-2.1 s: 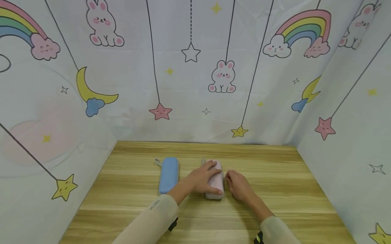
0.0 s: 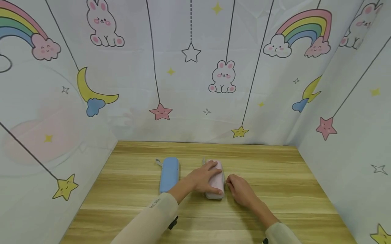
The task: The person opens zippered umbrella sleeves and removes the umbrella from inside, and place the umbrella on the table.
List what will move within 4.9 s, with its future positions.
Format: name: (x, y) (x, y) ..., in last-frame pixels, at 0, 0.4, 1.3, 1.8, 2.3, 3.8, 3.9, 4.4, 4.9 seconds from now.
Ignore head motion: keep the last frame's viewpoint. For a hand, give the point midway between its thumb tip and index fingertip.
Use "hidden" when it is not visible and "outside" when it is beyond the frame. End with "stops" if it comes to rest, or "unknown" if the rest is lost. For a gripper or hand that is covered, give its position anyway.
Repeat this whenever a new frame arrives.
right hand: (223, 183) (223, 183) (224, 184) (223, 185) (224, 187) (224, 190) stops

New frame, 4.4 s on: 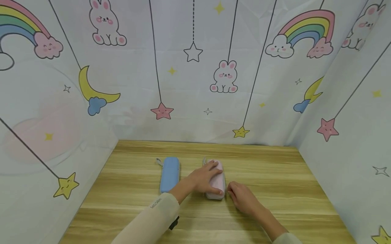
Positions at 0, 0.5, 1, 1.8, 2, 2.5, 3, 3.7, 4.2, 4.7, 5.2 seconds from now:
right hand: (224, 190) (224, 192) (224, 193) (224, 194) (224, 195) (223, 197) (223, 198) (220, 200) (220, 200) (225, 198) (231, 195)

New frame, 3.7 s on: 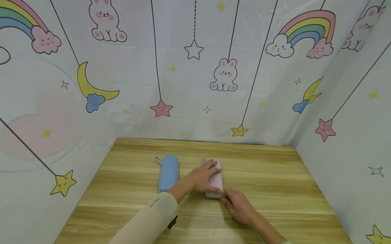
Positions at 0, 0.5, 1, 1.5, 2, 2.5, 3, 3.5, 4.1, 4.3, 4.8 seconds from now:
right hand: (219, 199) (218, 198) (223, 196) (229, 193) (237, 183) (236, 175) (236, 175) (236, 176) (236, 177) stops

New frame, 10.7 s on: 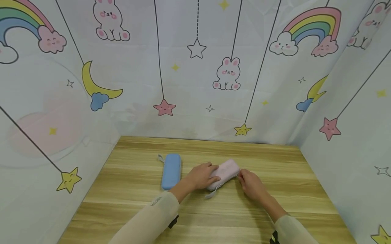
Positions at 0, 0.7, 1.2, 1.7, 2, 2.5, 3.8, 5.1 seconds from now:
right hand: (235, 177) (233, 178) (233, 178) (232, 179) (231, 179) (230, 179) (227, 182) (224, 184)

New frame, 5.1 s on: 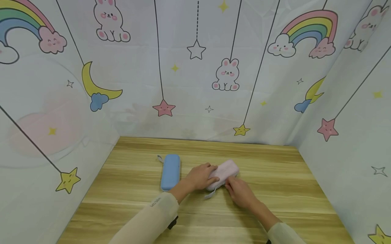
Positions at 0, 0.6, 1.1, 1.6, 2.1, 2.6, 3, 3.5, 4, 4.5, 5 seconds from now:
left hand: (215, 172) (215, 172) (215, 171) (214, 173) (213, 174) (213, 177) (213, 177) (208, 172) (206, 167) (208, 168) (212, 175)
right hand: (223, 185) (221, 186) (221, 185) (231, 167) (227, 162) (225, 160) (225, 161) (229, 165) (230, 173) (227, 177) (227, 179)

